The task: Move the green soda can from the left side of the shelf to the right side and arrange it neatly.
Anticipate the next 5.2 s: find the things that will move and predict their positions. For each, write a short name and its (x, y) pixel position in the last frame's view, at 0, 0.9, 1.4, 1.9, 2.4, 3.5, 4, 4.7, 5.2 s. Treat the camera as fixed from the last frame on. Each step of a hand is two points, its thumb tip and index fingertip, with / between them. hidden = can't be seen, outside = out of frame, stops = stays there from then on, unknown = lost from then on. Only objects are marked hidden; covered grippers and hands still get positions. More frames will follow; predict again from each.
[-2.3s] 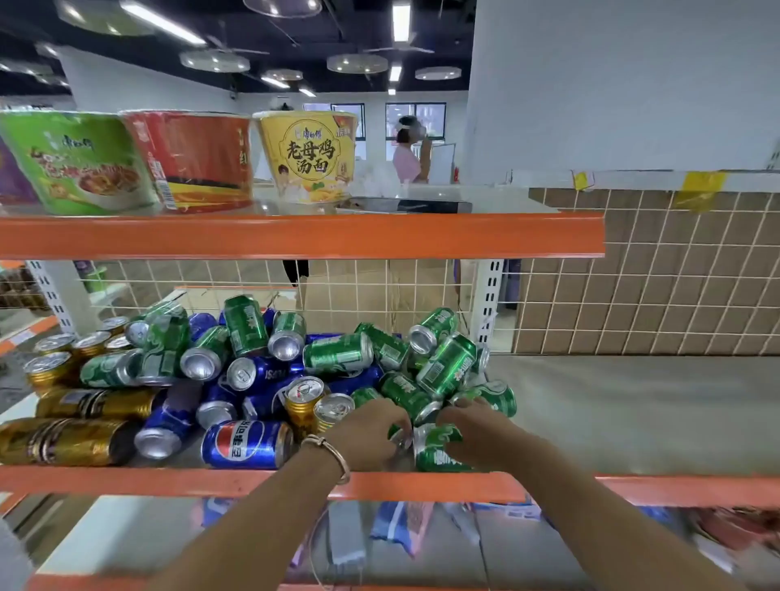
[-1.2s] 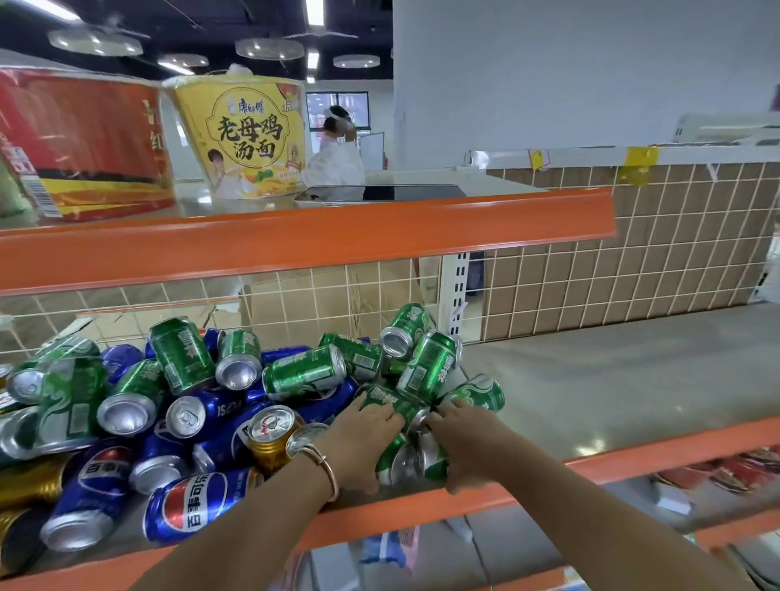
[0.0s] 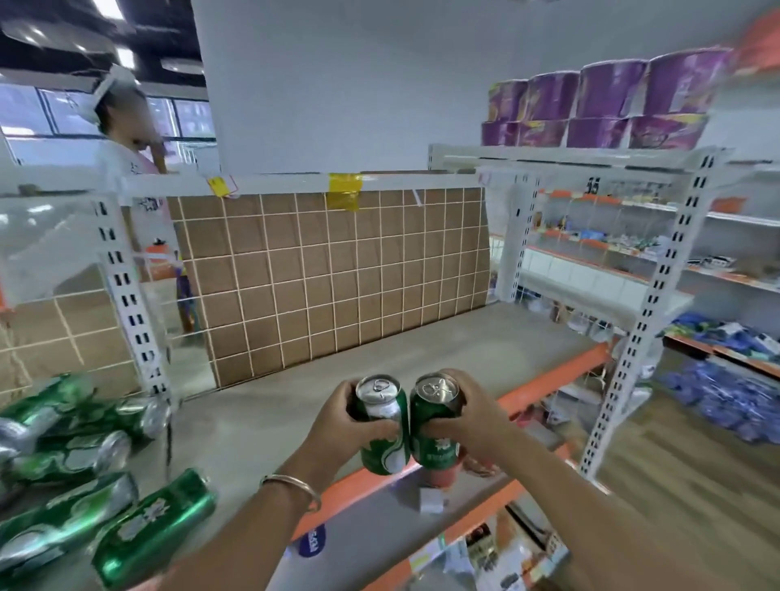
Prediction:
green soda can: (381, 424) (439, 331) (439, 318) (473, 300) (480, 300) stops
green soda can: (436, 420) (483, 333) (480, 315) (496, 298) (495, 297) hidden hidden hidden hidden
left hand: (396, 434)/(379, 393) (457, 328)/(450, 303) (458, 311)/(445, 296) (492, 293)/(481, 277) (498, 292)/(483, 277) (496, 308)/(472, 285) (401, 416)/(385, 419) outside outside
right hand: (423, 432)/(429, 386) (481, 327)/(483, 300) (484, 308)/(480, 287) (503, 293)/(491, 278) (506, 289)/(497, 273) (509, 282)/(500, 268) (405, 377)/(395, 381) outside outside

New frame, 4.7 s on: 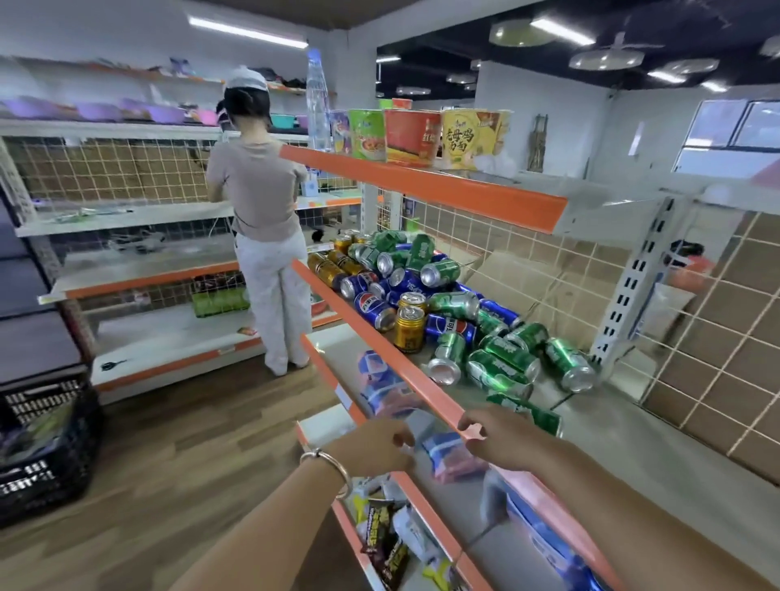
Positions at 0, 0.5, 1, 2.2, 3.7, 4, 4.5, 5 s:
green soda can: (447, 356) (447, 356) (450, 368) (728, 497) hidden hidden hidden hidden
green soda can: (498, 375) (498, 375) (502, 348) outside hidden hidden hidden hidden
left hand: (415, 455)/(415, 436) (423, 335)/(418, 336) (457, 340)/(448, 346) (769, 507)/(770, 491) unknown
right hand: (464, 439)/(456, 426) (464, 346)/(468, 343) (473, 369)/(485, 347) outside unknown

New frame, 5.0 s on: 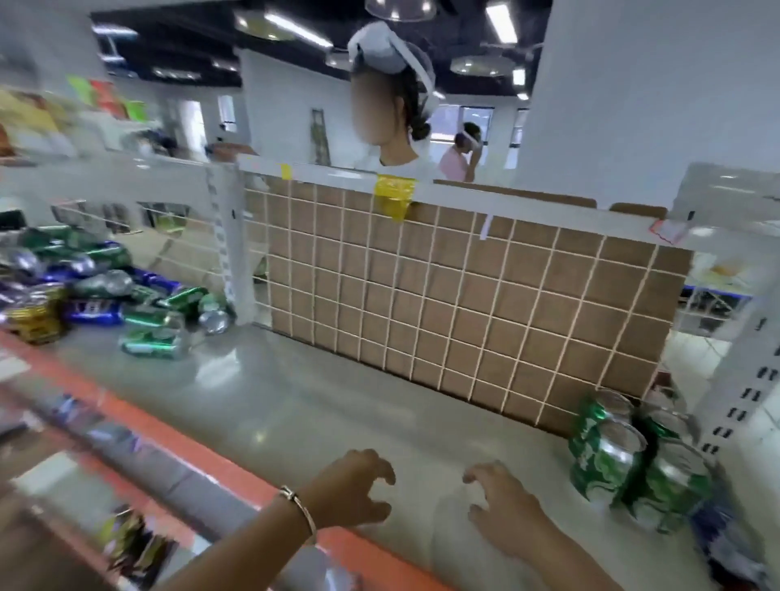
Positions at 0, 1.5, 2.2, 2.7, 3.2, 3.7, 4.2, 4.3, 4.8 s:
green soda can: outside outside outside outside (11, 273) outside (25, 254) (25, 269) outside
left hand: (398, 510)/(394, 478) outside outside outside outside outside outside/(2, 242) outside/(11, 260) outside
right hand: (464, 497)/(457, 475) outside outside outside outside/(15, 226) outside outside outside/(12, 264) outside/(7, 409)

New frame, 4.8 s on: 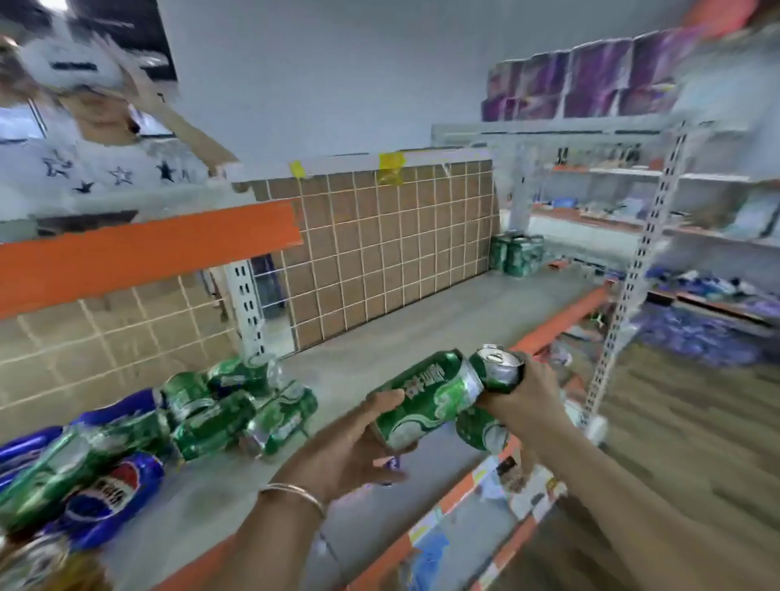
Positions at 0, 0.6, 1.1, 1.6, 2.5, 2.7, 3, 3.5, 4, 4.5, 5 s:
green soda can: (425, 398) (523, 321) (530, 279) (543, 273) (538, 267) stops
green soda can: (490, 397) (560, 300) (576, 277) (563, 267) (553, 264) stops
green soda can: (280, 418) (280, 418) (280, 418) (280, 418) (280, 418) (280, 418) (280, 418) (280, 418) (280, 418) (268, 436) (232, 482)
green soda can: (213, 425) (213, 425) (213, 425) (213, 425) (213, 425) (213, 425) (213, 425) (213, 425) (213, 425) (213, 425) (230, 428)
left hand: (407, 407)/(422, 407) (530, 342)/(537, 318) (557, 287)/(539, 275) (563, 279)/(551, 264) (559, 283)/(538, 277) (545, 286)/(525, 280) (518, 311)/(508, 304) (456, 471)/(456, 466) (314, 484)/(307, 478) (277, 427)/(281, 442) (216, 440)/(175, 488)
right hand: (466, 399)/(484, 371) (554, 296)/(564, 266) (574, 280)/(575, 255) (568, 270)/(560, 249) (560, 271)/(555, 260) (563, 272)/(566, 266) (537, 299)/(530, 298) (459, 413)/(460, 418) (306, 420)/(294, 424) (300, 440)/(284, 416) (213, 421)/(211, 399)

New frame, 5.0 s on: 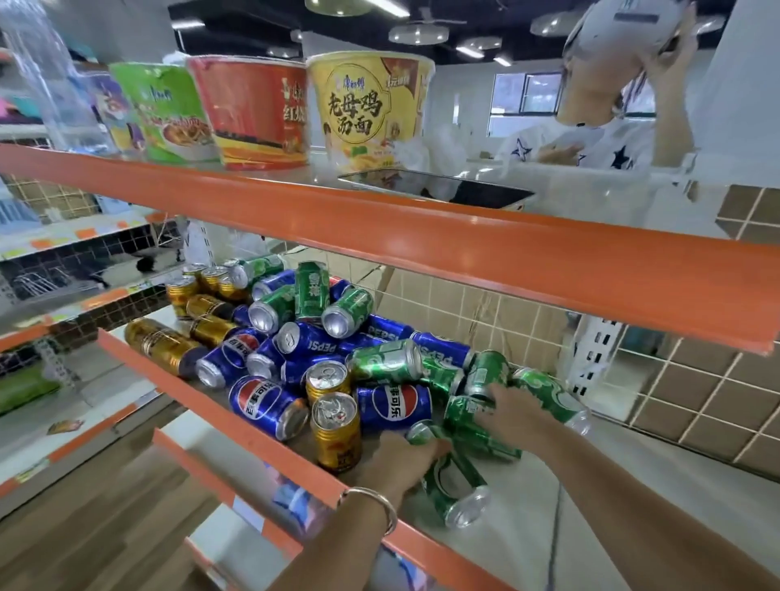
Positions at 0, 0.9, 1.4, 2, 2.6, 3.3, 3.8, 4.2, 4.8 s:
green soda can: (447, 475) (470, 493) (722, 584) outside hidden hidden hidden outside hidden
green soda can: (481, 429) (525, 490) outside hidden hidden hidden hidden hidden hidden
left hand: (451, 436)/(408, 437) (486, 481)/(476, 479) outside/(767, 559) unknown
right hand: (468, 414)/(484, 392) (505, 485)/(521, 480) outside unknown

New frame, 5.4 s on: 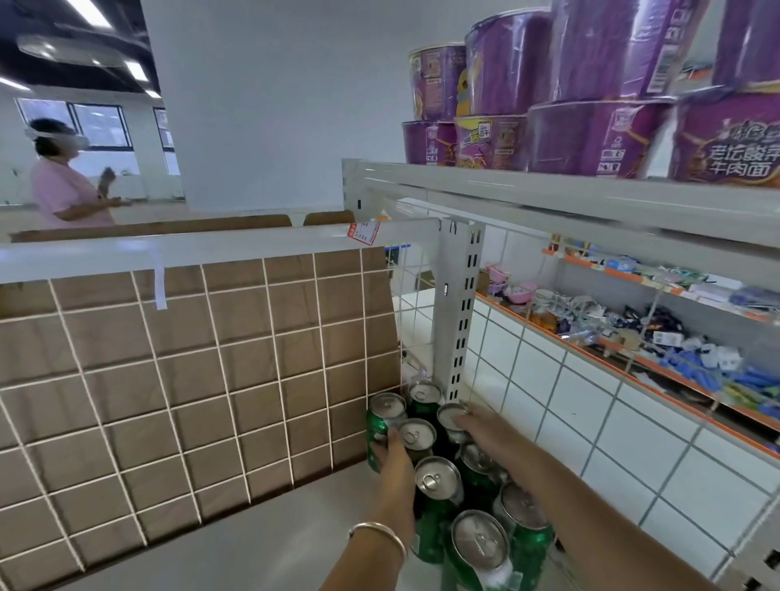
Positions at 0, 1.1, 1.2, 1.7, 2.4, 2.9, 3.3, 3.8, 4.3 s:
green soda can: (435, 506) (434, 487) (434, 486) (443, 513) hidden hidden hidden hidden hidden
right hand: (451, 412)/(449, 407) (495, 455)/(488, 446) (500, 454)/(492, 447) (460, 490)/(438, 468) outside unknown

